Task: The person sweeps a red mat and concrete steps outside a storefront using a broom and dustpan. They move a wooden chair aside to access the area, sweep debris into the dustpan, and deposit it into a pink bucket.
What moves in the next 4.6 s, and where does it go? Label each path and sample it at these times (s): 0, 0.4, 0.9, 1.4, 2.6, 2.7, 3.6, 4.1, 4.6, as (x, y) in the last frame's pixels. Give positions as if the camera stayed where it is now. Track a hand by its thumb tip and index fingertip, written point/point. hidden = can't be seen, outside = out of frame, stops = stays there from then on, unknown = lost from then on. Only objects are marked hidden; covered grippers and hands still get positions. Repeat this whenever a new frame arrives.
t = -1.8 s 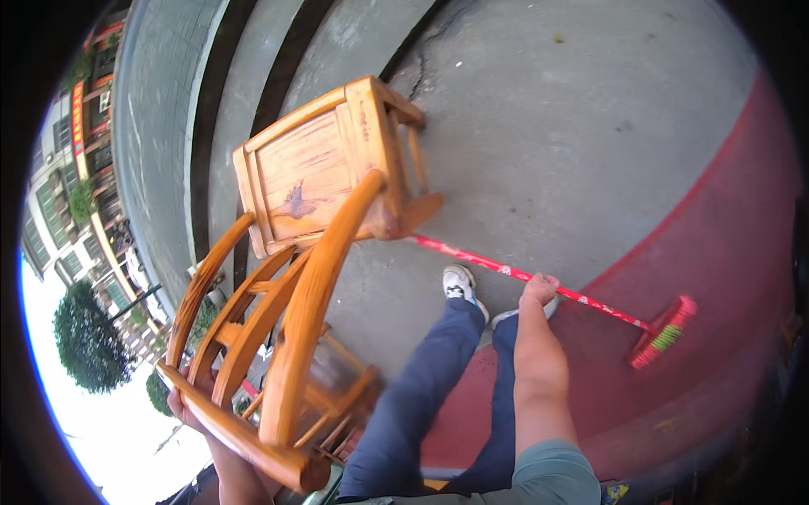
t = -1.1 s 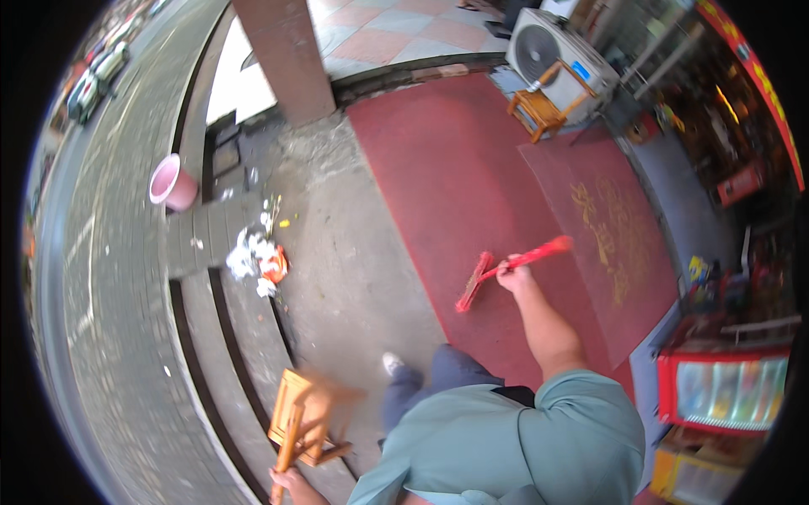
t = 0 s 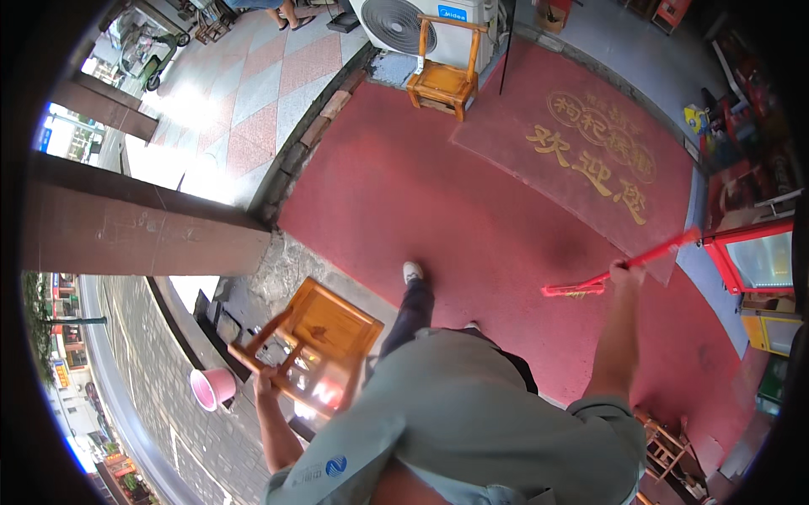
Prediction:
red broom: (607, 275) (595, 297) (605, 316) (568, 256) (397, 388) (397, 392) (522, 440) (640, 419) (654, 417)
orange wooden chair with dark knot on seat: (316, 341) (317, 211) (360, 123) (406, 92) (428, 96) stops
left hand: (274, 368)/(270, 367) (262, 223)/(265, 214) (320, 110)/(331, 109) (418, 58)/(418, 55) (482, 130)/(480, 124) (482, 133)/(480, 126) (594, 193)/(593, 194) (699, 340)/(699, 337) (753, 435)/(752, 439)
right hand: (639, 256)/(635, 258) (638, 318)/(634, 321) (641, 338)/(637, 341) (578, 298)/(571, 293) (379, 366)/(375, 365) (379, 366)/(375, 364) (500, 424)/(499, 425) (617, 413)/(614, 415) (632, 416)/(632, 416)

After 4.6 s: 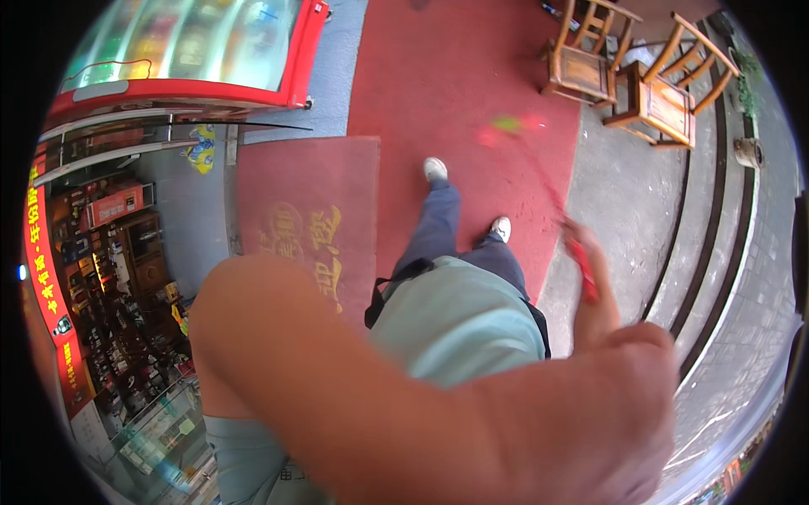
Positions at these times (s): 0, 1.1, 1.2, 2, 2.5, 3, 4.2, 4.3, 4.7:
red broom: (551, 196) (545, 154) (603, 201) (601, 215) (658, 309) (645, 277) (494, 312) (473, 320) (443, 315)
large glossy wooden chair: (664, 95) (664, 95) (664, 95) (664, 95) (664, 95) (668, 90) (703, 199) (697, 218) (656, 310)
left hand: (506, 447)/(527, 444) (316, 173)/(313, 175) (329, 177)/(326, 180) (387, 114)/(382, 117) (481, 91)/(474, 91) (672, 33)/(674, 19) (750, 222)/(750, 220) (746, 247)/(746, 243) (682, 348)/(684, 346)
right hand: (554, 218)/(554, 222) (546, 182)/(546, 186) (592, 216)/(592, 216) (589, 247)/(592, 252) (627, 311)/(628, 314) (610, 282)/(612, 286) (497, 273)/(494, 273) (486, 285)/(483, 282) (460, 305)/(461, 303)

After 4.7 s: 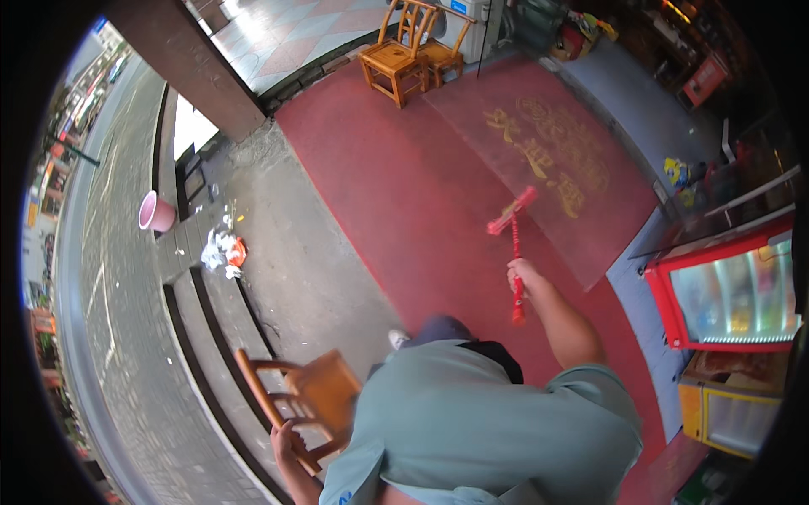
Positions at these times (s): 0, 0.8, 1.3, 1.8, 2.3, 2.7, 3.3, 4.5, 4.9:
red broom: (516, 246) (520, 234) (502, 220) (481, 201) (475, 123) (452, 88) (320, 253) (569, 303) (406, 429)
large glossy wooden chair: (310, 398) (304, 187) (333, 124) (333, 106) (361, 99) (368, 74) hidden hidden hidden
left hand: (288, 423)/(286, 424) (251, 156)/(250, 150) (290, 68)/(300, 68) (320, 49)/(324, 50) (371, 51)/(378, 45) (386, 41)/(391, 37) (435, 76)/(434, 78) (575, 183)/(573, 186) (603, 249)/(601, 250)
right hand: (509, 263)/(515, 268) (516, 239)/(521, 241) (499, 228)/(498, 228) (487, 202)/(486, 202) (467, 130)/(464, 126) (440, 90)/(434, 91) (321, 231)/(318, 227) (553, 299)/(548, 298) (418, 401)/(418, 399)

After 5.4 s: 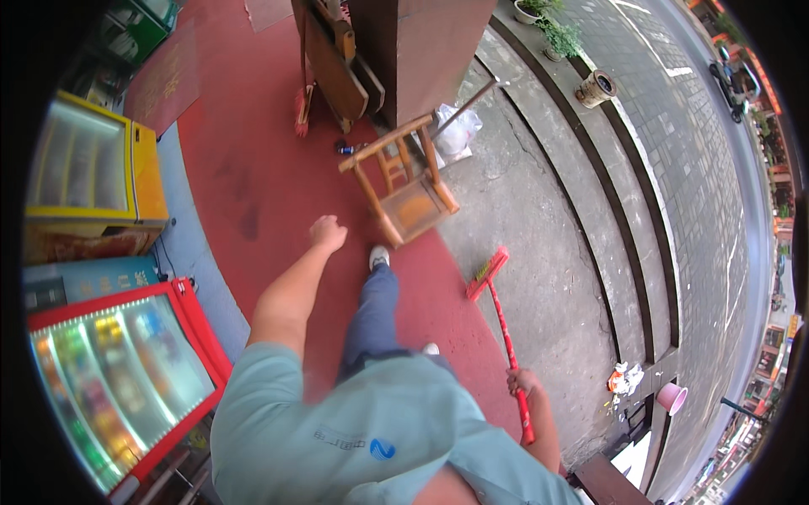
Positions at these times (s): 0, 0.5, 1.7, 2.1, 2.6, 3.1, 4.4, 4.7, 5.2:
red broom: (506, 335) (483, 305) (305, 295) (520, 270) (340, 236) (472, 283) (461, 323) stops
small dark wooden chair: (404, 189) (409, 186) (297, 378) (323, 374) (307, 365) hidden (295, 374) stops
glass bottle with blue label: (354, 149) (354, 149) (354, 149) (354, 149) (354, 149) (354, 149) (375, 158) (398, 149) (408, 148)
left hand: (339, 229)/(334, 222) (375, 179)/(364, 164) (286, 407)/(281, 413) (285, 388)/(282, 386) (291, 362)/(290, 352) (319, 235)/(316, 231) (367, 170)/(364, 160) (393, 150)/(397, 161) (399, 149)/(406, 158)
right hand: (508, 370)/(512, 373) (480, 355)/(483, 355) (338, 311)/(343, 315) (520, 298)/(523, 303) (391, 278)/(391, 279) (477, 361)/(478, 360) (399, 437)/(397, 441) (395, 435)/(394, 441) (403, 433)/(401, 442)

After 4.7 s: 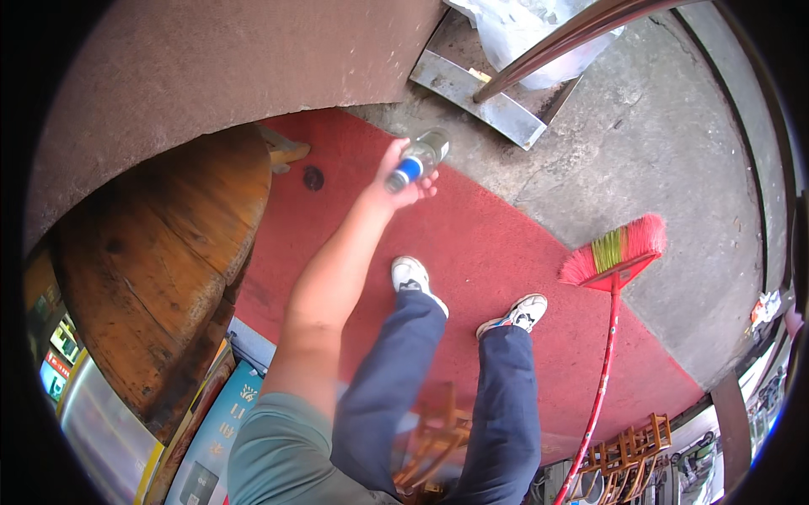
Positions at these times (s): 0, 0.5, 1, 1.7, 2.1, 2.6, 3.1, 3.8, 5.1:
red broom: (611, 341) (615, 339) (618, 340) (615, 344) (604, 347) (602, 347) (601, 349) outside hidden
glass bottle with blue label: (418, 160) (439, 142) (421, 157) stops
small clear cup: (313, 178) (313, 178) (313, 178) (324, 179) (405, 165) (420, 160) (406, 181) stops
long-handled metal dustpan with plastic bag: (506, 69) (506, 69) (506, 69) (506, 69) (506, 69) (506, 69) (506, 69) (506, 69) (538, 51)
left hand: (410, 143)/(433, 159) (422, 128)/(447, 138) (384, 148)/(403, 166) (344, 182)/(328, 177) (418, 187)/(384, 150) (427, 180)/(399, 142) (418, 201)/(379, 152) (363, 479)/(359, 467) unknown

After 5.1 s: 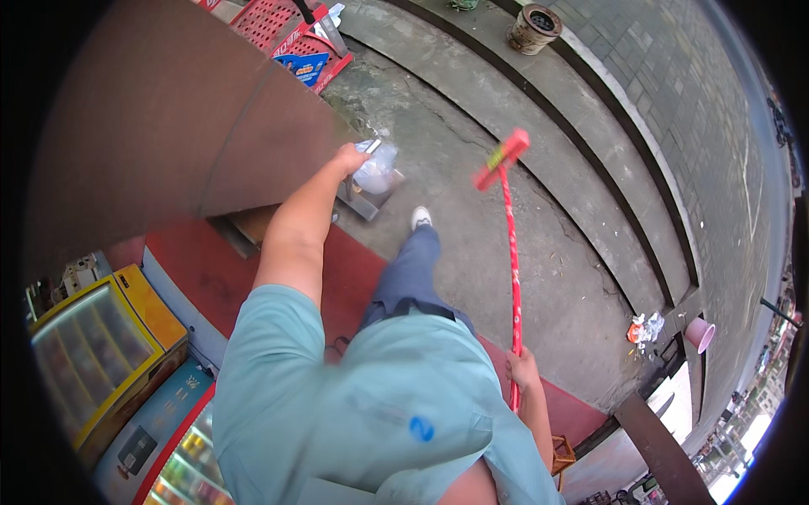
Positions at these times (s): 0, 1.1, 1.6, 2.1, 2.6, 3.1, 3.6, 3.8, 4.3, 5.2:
red broom: (513, 252) (516, 184) (457, 204) (443, 203) (439, 128) (385, 71) (458, 140) (429, 132) (593, 276) (510, 222)
long-handled metal dustpan with plastic bag: (373, 177) (388, 238) (382, 338) (370, 332) (363, 313) (338, 321) (326, 298) (323, 288) (326, 301) (342, 317)
left hand: (369, 156)/(356, 152) (389, 331)/(390, 344) (404, 407)/(406, 413) (376, 407)/(376, 408) (339, 387)/(351, 392) (300, 387)/(313, 394) (286, 376)/(298, 384) (276, 369)/(287, 377) (290, 360)/(299, 366) (319, 374)/(318, 379)
right hand: (507, 351)/(511, 353) (572, 228)/(577, 227) (487, 213)/(495, 211) (483, 217)/(488, 218) (480, 158)/(485, 167) (398, 82)/(403, 86) (478, 175)/(489, 182) (450, 157)/(458, 166) (581, 293)/(586, 300) (516, 266)/(519, 269)

